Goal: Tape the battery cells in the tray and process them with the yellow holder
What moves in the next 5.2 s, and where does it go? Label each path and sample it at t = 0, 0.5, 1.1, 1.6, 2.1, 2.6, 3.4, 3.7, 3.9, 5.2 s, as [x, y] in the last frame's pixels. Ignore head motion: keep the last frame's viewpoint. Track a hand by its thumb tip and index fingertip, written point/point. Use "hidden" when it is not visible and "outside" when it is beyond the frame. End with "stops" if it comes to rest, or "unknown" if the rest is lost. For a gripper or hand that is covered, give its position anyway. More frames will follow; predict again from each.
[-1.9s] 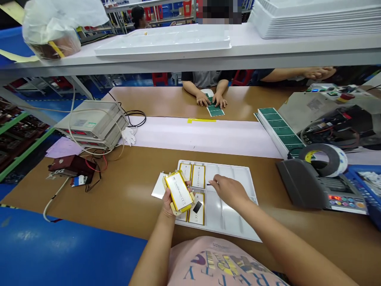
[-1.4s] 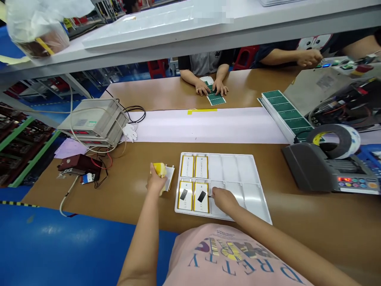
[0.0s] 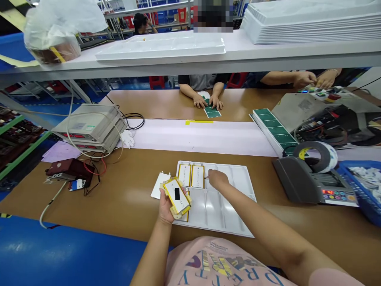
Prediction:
yellow cell holder: [177, 201] [176, 204] [181, 204] [157, 180] [162, 182] [157, 188] [160, 207] [158, 210] [162, 209] [172, 211]
black tweezers: [207, 177] [203, 181] [198, 187] [202, 209] [190, 205] [191, 193] [192, 176] hidden hidden [191, 189]
yellow-edged battery cell: [198, 176] [196, 176] [176, 199] hidden hidden hidden hidden hidden hidden hidden
battery cell with black pad: [183, 217] [183, 217] [183, 217] [183, 217] [183, 217] [181, 201] [141, 204] [136, 205] [132, 206] [131, 219]
yellow-edged battery cell: [185, 175] [185, 175] [185, 175] [185, 175] [185, 175] [185, 175] [185, 175] [183, 178] [180, 173] [178, 197]
left hand: [162, 189]/[179, 184] [161, 193]/[177, 189] [160, 194]/[182, 186] [164, 185]/[153, 172] [167, 186]/[159, 174] [160, 186]/[152, 175] [142, 201]/[160, 191] [138, 205]/[157, 193] [142, 201]/[161, 191] [155, 194]/[174, 184]
right hand: [210, 179]/[211, 178] [200, 172]/[202, 175] [197, 188]/[202, 191] [204, 207]/[206, 210] [195, 204]/[195, 204] [189, 196]/[190, 201] [196, 177]/[195, 175] [187, 172]/[190, 177] [181, 174]/[182, 175] [184, 194]/[188, 191]

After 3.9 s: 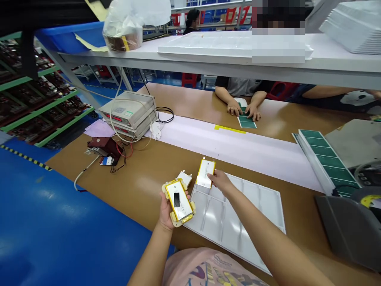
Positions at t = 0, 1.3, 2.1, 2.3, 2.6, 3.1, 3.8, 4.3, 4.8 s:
yellow cell holder: [179, 203] [189, 207] [166, 188] [170, 177] [171, 176] [169, 176] [167, 175] [196, 187] [202, 197]
black tweezers: hidden [219, 195] [247, 223] [241, 228] [248, 225] [248, 218] [250, 205] stops
battery cell with black pad: [179, 199] [194, 217] hidden hidden hidden hidden hidden hidden hidden
yellow-edged battery cell: [205, 174] [208, 201] hidden hidden hidden hidden hidden hidden hidden
left hand: [163, 191]/[183, 187] [178, 188]/[199, 184] [182, 188]/[173, 174] [189, 184]/[175, 167] [191, 184]/[180, 165] [197, 178]/[183, 161] [182, 182]/[171, 174] [215, 194]/[206, 184] [172, 182]/[170, 182]
right hand: [205, 176]/[204, 177] [212, 198]/[213, 195] [242, 221]/[244, 226] [239, 226]/[239, 232] [247, 223]/[245, 227] [249, 218]/[245, 219] [260, 215]/[250, 205] [258, 212]/[250, 204] [257, 213]/[250, 206]

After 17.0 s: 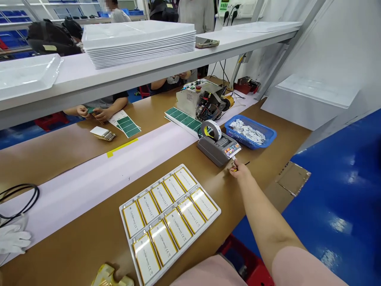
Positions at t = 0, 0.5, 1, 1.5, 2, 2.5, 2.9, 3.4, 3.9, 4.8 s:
black tweezers: hidden [204, 200] [217, 186] [240, 155] [246, 163] [195, 217] [239, 160] [241, 157] [239, 161] [235, 168]
small tape strip: hidden [201, 198] hidden hidden hidden hidden [206, 206] stops
small tape strip: hidden hidden hidden hidden [236, 158] [191, 209] hidden hidden hidden [194, 218]

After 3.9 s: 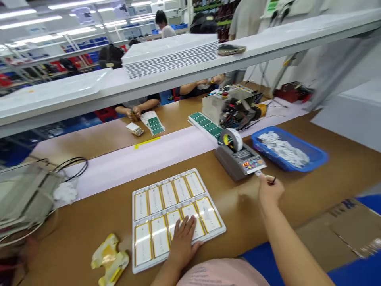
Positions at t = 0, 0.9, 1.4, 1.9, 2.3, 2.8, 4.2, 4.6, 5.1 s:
black tweezers: [259, 177] [251, 184] [249, 185] [247, 186] [158, 239] [260, 173] hidden [157, 223] [150, 234]
small tape strip: hidden hidden [255, 174] [235, 180] [161, 232] hidden hidden [162, 242] [162, 242]
small tape strip: hidden hidden hidden hidden hidden hidden hidden [150, 223] [142, 246]
left hand: [200, 242]/[197, 220] [183, 235]/[182, 220] [182, 231]/[181, 217] [174, 259]/[176, 246] [168, 264]/[166, 247] [167, 242]/[163, 227] [164, 251]/[163, 234] [158, 274]/[164, 264] [148, 274]/[149, 254]

